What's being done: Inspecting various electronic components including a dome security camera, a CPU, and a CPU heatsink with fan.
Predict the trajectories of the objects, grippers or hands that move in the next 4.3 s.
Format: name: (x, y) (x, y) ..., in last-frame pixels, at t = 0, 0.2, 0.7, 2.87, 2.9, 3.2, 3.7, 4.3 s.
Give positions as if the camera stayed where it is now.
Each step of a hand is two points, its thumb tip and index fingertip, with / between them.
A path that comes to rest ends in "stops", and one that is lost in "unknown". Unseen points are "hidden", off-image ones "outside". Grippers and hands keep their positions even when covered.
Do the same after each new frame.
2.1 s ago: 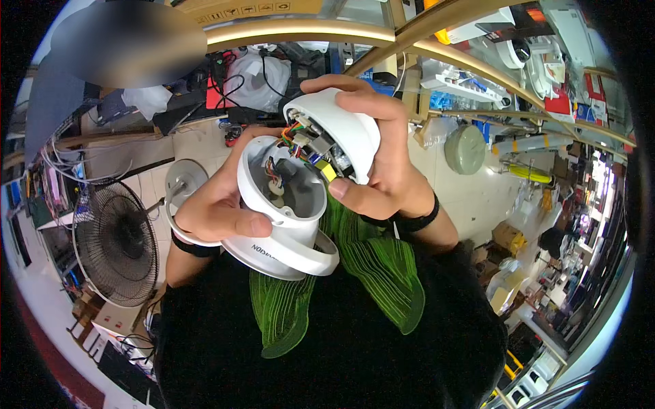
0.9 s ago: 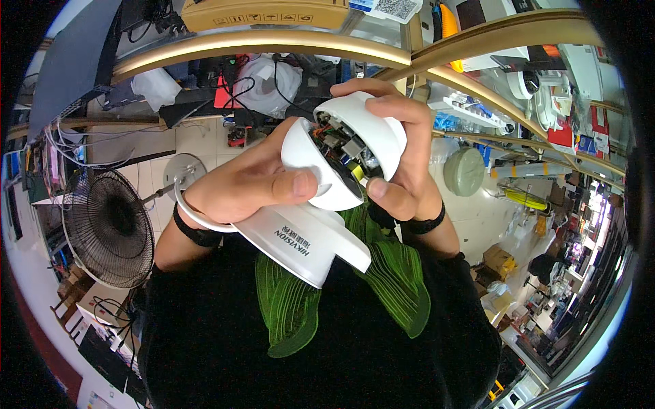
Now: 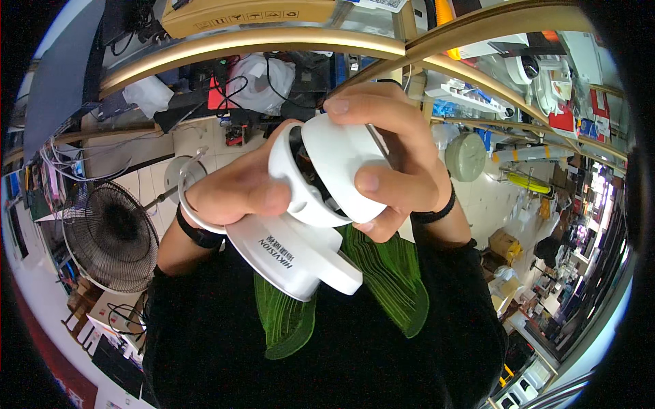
white dome security camera: (315, 196) (317, 198) (323, 214) (333, 219) (334, 219) (339, 204) (343, 204) (338, 174)
left hand: (276, 193)/(332, 144) (286, 191)/(336, 145) (304, 205)/(362, 165) (316, 206)/(332, 138) (316, 206)/(333, 138) (317, 175)/(333, 128) (324, 172)/(333, 133) (350, 211)/(304, 110)
right hand: (356, 207)/(359, 180) (356, 209)/(356, 190) (373, 239)/(378, 217) (316, 227)/(365, 178) (316, 226)/(364, 177) (323, 218)/(357, 142) (326, 218)/(367, 146) (359, 205)/(348, 147)

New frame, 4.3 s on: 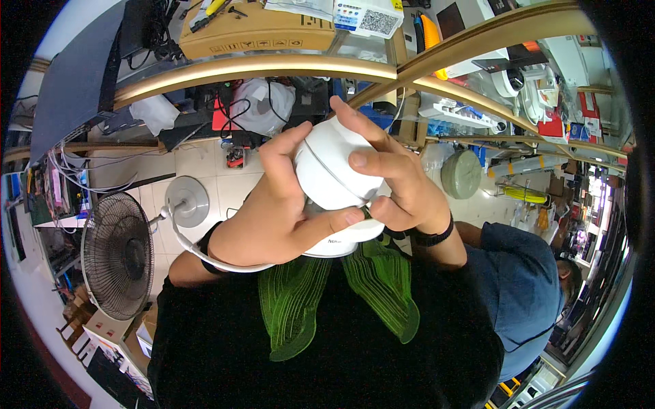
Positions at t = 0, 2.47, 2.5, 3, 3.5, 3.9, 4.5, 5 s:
white dome security camera: (338, 184) (262, 181) (261, 181) (259, 186) (267, 189) (267, 197) (260, 204) (269, 203)
left hand: (349, 219)/(308, 129) (228, 182)/(234, 133) (231, 182)/(235, 134) (214, 192)/(229, 140) (218, 196)/(242, 148) (210, 196)/(254, 152) (251, 277)/(243, 153) (278, 271)/(246, 149)
right hand: (357, 211)/(346, 159) (278, 200)/(289, 123) (277, 199)/(289, 123) (283, 191)/(277, 148) (290, 199)/(301, 148) (291, 207)/(293, 154) (284, 206)/(278, 166) (276, 213)/(274, 135)

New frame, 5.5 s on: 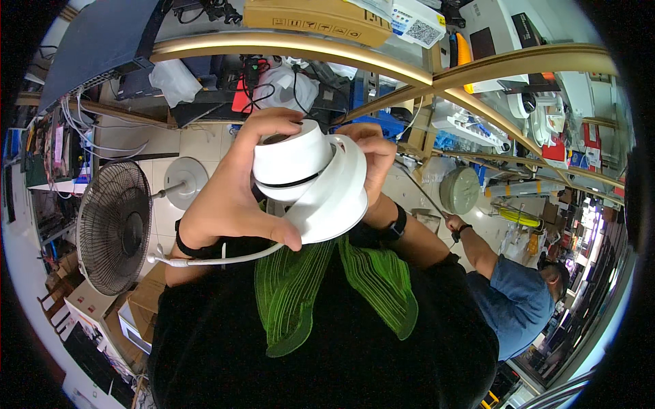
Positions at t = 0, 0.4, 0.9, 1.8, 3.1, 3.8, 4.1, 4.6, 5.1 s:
white dome security camera: (312, 181) (313, 190) (326, 211) (328, 193) (304, 143) (279, 114) (172, 15) outside outside
left hand: (296, 253)/(298, 127) (299, 217)/(283, 131) (315, 253)/(310, 163) (303, 233)/(330, 135) (307, 182)/(310, 125) (275, 156)/(255, 101) (163, 67)/outside (97, 15)/outside (116, 21)/outside
right hand: (306, 179)/(358, 140) (315, 195)/(347, 145) (327, 210)/(338, 162) (336, 269)/(358, 157) (330, 111)/(292, 115) (307, 63)/(251, 66) outside outside outside

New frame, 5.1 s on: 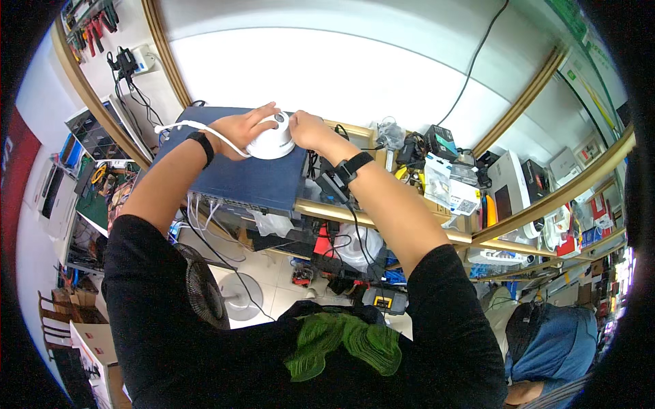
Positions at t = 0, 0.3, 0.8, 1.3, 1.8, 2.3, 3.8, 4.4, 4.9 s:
left hand: (247, 148)/(275, 120) (231, 161)/(241, 108) (199, 114)/(199, 136) (216, 128)/(227, 141) (415, 341)/(421, 324) (412, 390)/(420, 388) unknown
right hand: (287, 126)/(296, 117) (266, 147)/(281, 111) (279, 146)/(292, 121) (374, 271)/(375, 261) (396, 321)/(396, 316) (374, 330)/(374, 322) (504, 358)/(506, 342) (529, 377)/(531, 362) (486, 333)/(489, 319)

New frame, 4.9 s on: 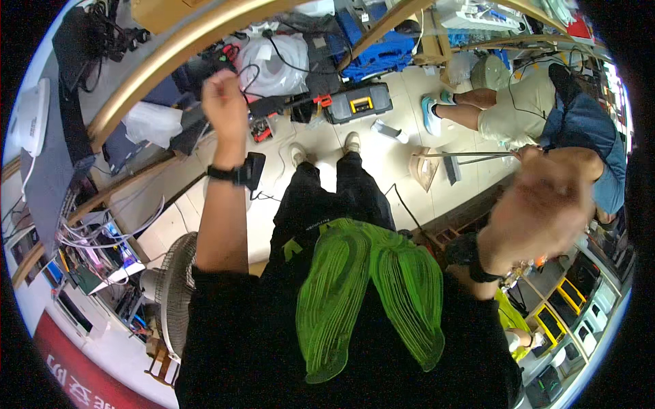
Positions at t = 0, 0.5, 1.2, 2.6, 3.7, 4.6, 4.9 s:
plastic bag of coiled white cable: (272, 64) (272, 64) (272, 64) (269, 66) (276, 130) (33, 246) hidden
bundle of black cables: (217, 61) (227, 64) (207, 65) (210, 59) (196, 89) stops
left hand: (230, 79)/(230, 81) (253, 85)/(223, 79) (202, 83)/(198, 72) (223, 85)/(189, 85) (278, 162)/(254, 144) (58, 271)/(46, 254) unknown
right hand: (565, 215)/(566, 173) (400, 186)/(397, 170) (365, 190)/(362, 176) (285, 83)/(306, 81) (304, 138)/(303, 119) (284, 193)/(256, 174) (348, 147)/(330, 138)

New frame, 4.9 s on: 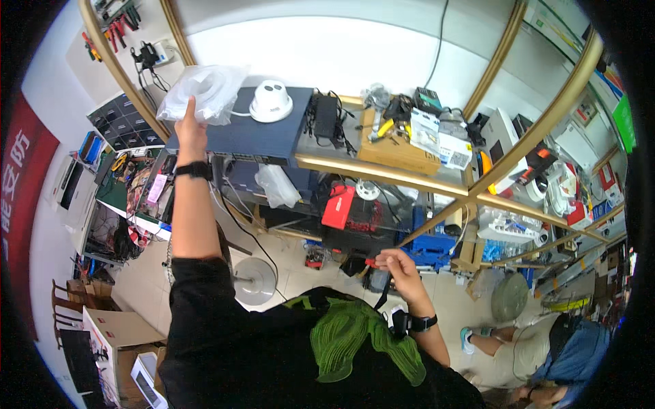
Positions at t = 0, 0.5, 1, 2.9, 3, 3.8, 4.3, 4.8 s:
plastic bag of coiled white cable: (203, 94) (230, 104) hidden hidden hidden hidden hidden hidden
dark angle grinder with black cord: (405, 194) (405, 194) (405, 194) (381, 180) (381, 181) (403, 197) hidden hidden
white round slotted disc: (367, 189) (367, 189) (367, 189) (367, 189) (367, 189) (371, 186) (366, 205) (364, 215)
left hand: (194, 98)/(192, 96) (303, 225)/(305, 224) (323, 290)/(319, 285) (216, 263)/(221, 268) (225, 258)/(232, 262) (374, 205)/(375, 201) (364, 226)/(365, 220) (356, 228)/(357, 223)
right hand: (388, 259)/(381, 253) (373, 255)/(370, 257) (367, 224)/(375, 225) (385, 199)/(396, 189) (385, 201)/(397, 193) (395, 208)/(403, 204) (401, 201)/(403, 193) (398, 201)/(404, 191)

